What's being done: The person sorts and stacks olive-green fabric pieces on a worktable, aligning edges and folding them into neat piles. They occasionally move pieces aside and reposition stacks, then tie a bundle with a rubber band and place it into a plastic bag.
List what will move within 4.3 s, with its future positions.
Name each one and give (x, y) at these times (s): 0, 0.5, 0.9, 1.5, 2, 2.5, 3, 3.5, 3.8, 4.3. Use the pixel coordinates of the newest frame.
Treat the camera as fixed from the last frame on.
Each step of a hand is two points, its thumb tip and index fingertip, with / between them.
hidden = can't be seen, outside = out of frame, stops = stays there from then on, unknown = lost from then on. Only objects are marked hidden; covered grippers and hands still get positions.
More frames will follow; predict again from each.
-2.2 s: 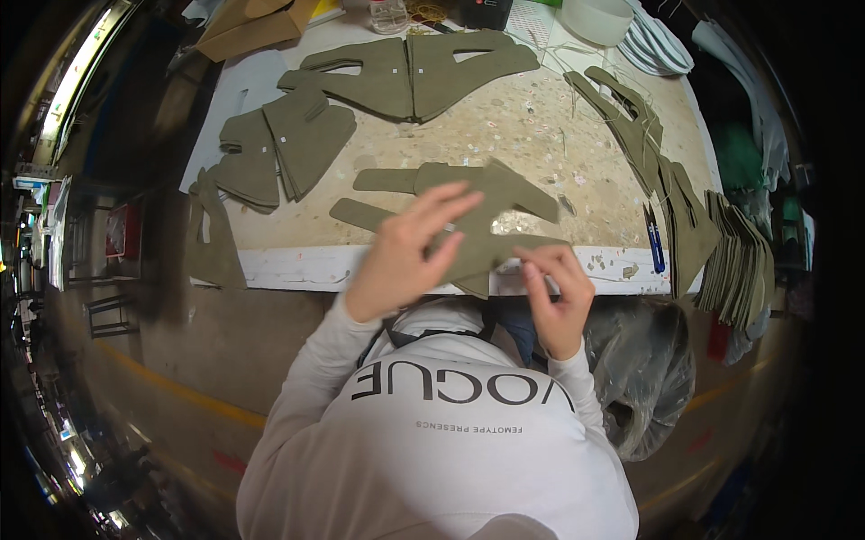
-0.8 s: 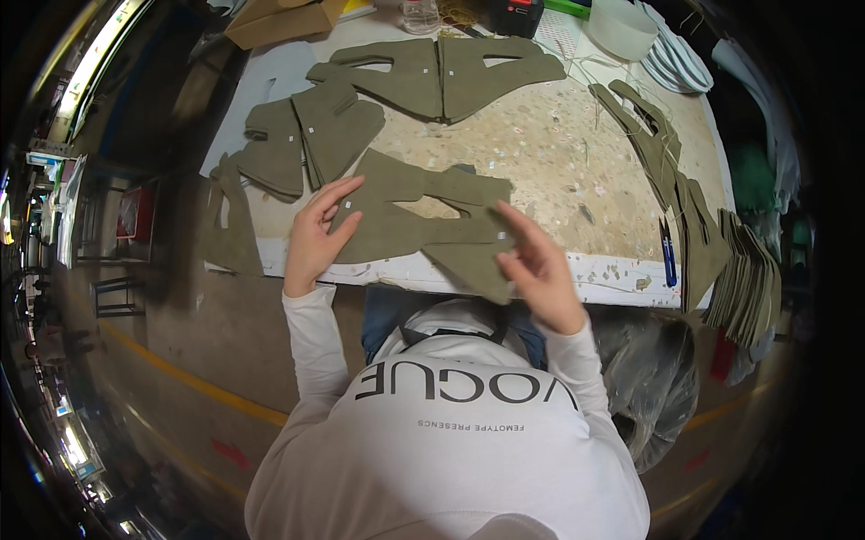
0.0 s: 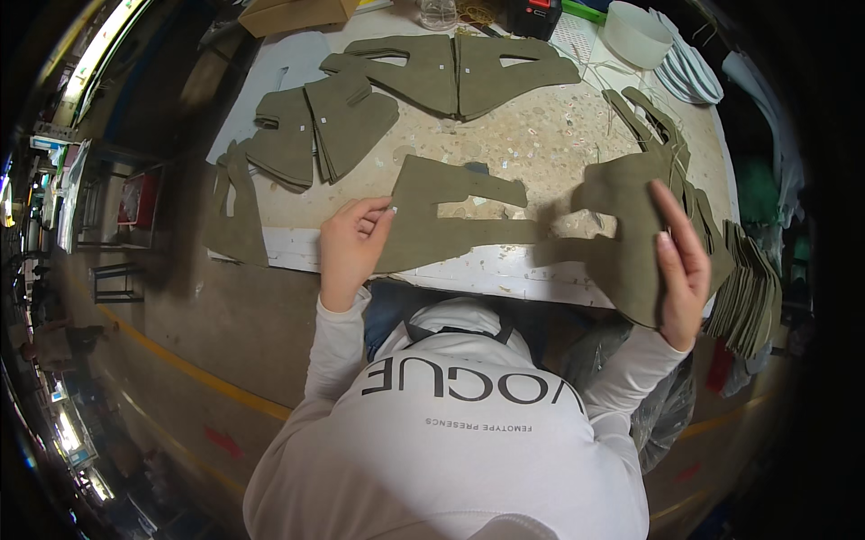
olive fabric pair, long and short forked pieces: (422, 216) (422, 198) (420, 223) (499, 214) (452, 210) (445, 216) (424, 213) (418, 202) (421, 203) (434, 199)
olive fabric pair, long and short forked pieces: (632, 236) (573, 206) (537, 222) (559, 235) (563, 237) (685, 231) (451, 213) (448, 211) (452, 212) (462, 213)
left hand: (387, 214)/(388, 203) (381, 205)/(385, 200) (406, 214)/(412, 180) (462, 227)/(492, 147) (432, 217)/(450, 171) (416, 214)/(425, 170) (427, 204)/(431, 178) (429, 219)/(421, 190) (429, 219)/(407, 213) (447, 219)/(432, 184)
right hand: (654, 237)/(649, 190) (601, 208)/(590, 155) (558, 219)/(550, 184) (577, 273)/(588, 238) (578, 259)/(584, 218) (687, 252)/(695, 187) (457, 226)/(447, 169) (525, 197)/(521, 173) (495, 212)/(490, 201) (514, 208)/(508, 196)

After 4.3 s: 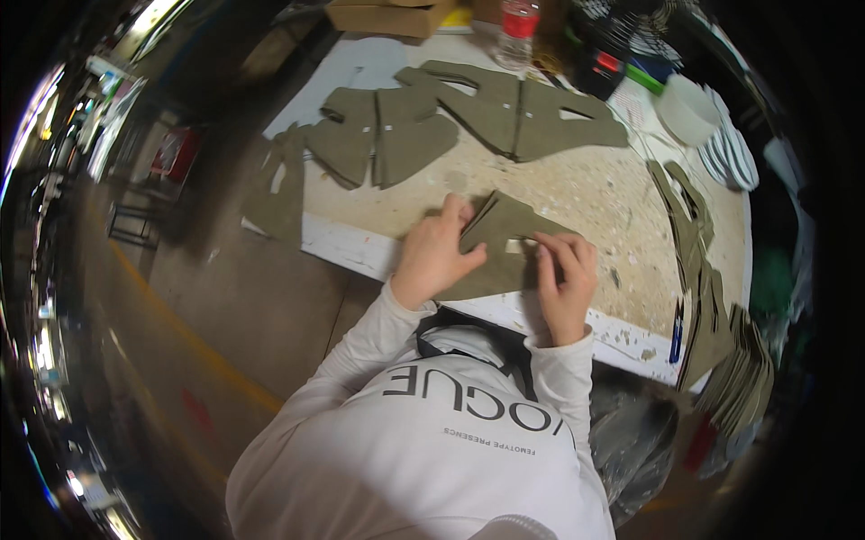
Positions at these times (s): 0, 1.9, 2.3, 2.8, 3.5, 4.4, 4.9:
olive fabric pair, long and short forked pieces: (495, 246) (290, 189) (278, 193) stops
long-pronged olive fabric piece: hidden hidden (495, 102) (490, 113) (472, 204) (497, 249) (438, 213)
long-pronged olive fabric piece: hidden hidden (545, 108) (545, 116) (576, 242) (549, 268) (540, 267)
left hand: (481, 248)/(474, 212) (290, 166)/(285, 150) (494, 148)/(501, 128) (449, 74)/(445, 73) (476, 249)/(494, 239) (464, 283)/(479, 273) (418, 161)/(409, 147)
right hand: (543, 252)/(541, 239) (575, 244)/(570, 232) (521, 155)/(525, 132) (536, 142)/(542, 124) (566, 287)/(562, 269) (545, 311)/(553, 288) (548, 291)/(554, 269)

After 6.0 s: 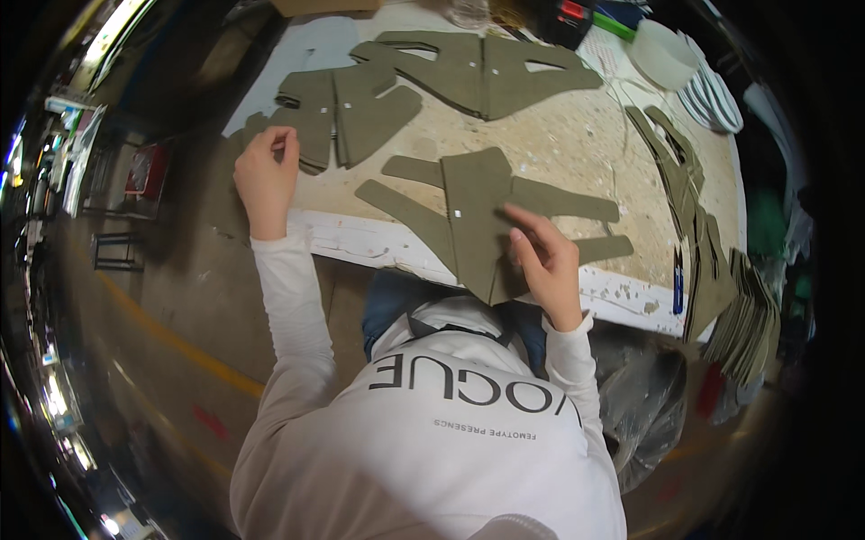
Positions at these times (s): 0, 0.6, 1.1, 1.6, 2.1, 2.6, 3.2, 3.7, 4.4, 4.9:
long-pronged olive fabric piece: (426, 216) (426, 216) (426, 216) (426, 216) (426, 216) (426, 216) (426, 216) (426, 216) (634, 254) (489, 218)
long-pronged olive fabric piece: (541, 216) (541, 216) (541, 216) (541, 216) (541, 216) (575, 221) (562, 239) (395, 194) (403, 211) (392, 226)
short notched olive fabric piece: (480, 216) (483, 218) (597, 217) (538, 233) (534, 239) (570, 239) (529, 232) (379, 192) hidden hidden
short notched olive fabric piece: (311, 115) (309, 118) (430, 131) (478, 224) (479, 229) (478, 230) (472, 194) (533, 215) (641, 262) (538, 223)
left hand: (296, 134)/(290, 130) (282, 120)/(267, 113) (372, 146)/(370, 110) (437, 255)/(441, 226) (438, 261)/(445, 233) (437, 261)/(444, 231) (499, 251)/(513, 217) (343, 209)/(360, 170) (371, 222)/(387, 183) (366, 213)/(378, 178)
right hand: (513, 233)/(510, 206) (515, 235)/(511, 213) (613, 248)/(625, 213) (539, 281)/(559, 245) (527, 292)/(543, 255) (579, 267)/(582, 259) (499, 307)/(503, 272) (539, 244)/(550, 202) (670, 277)/(671, 210) (574, 240)/(563, 172)

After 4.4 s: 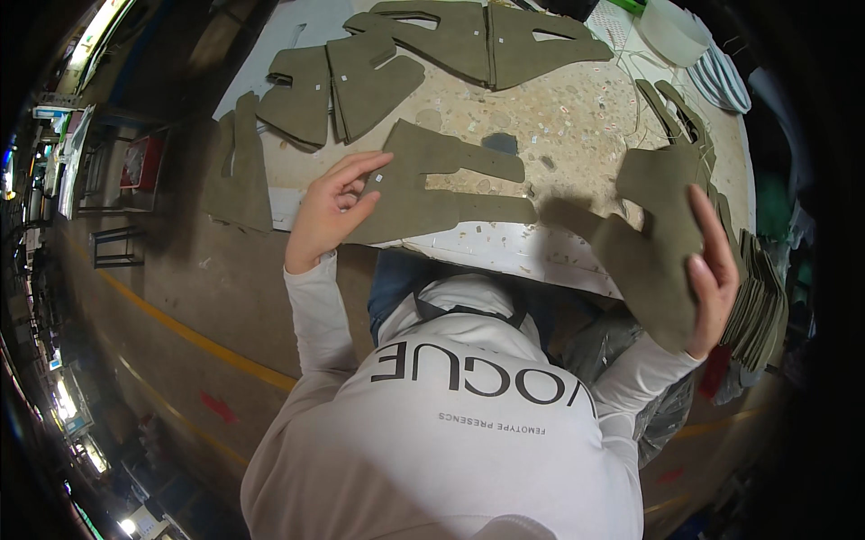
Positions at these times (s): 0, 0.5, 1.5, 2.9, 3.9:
long-pronged olive fabric piece: (662, 236) (512, 193) (572, 229) (473, 186) (448, 183)
long-pronged olive fabric piece: (408, 186) (397, 202) (506, 174) (424, 151) (414, 167)
short notched olive fabric piece: (662, 243) (557, 199) hidden hidden hidden
left hand: (374, 200)/(389, 158) (368, 190)/(380, 153) (449, 198)/(492, 122) (441, 209)/(445, 160) (419, 201)/(394, 188)
right hand: (692, 259)/(691, 189) (595, 217)/(582, 144) (586, 218)/(594, 190) (495, 167)/(490, 123) (473, 134)/(474, 129)

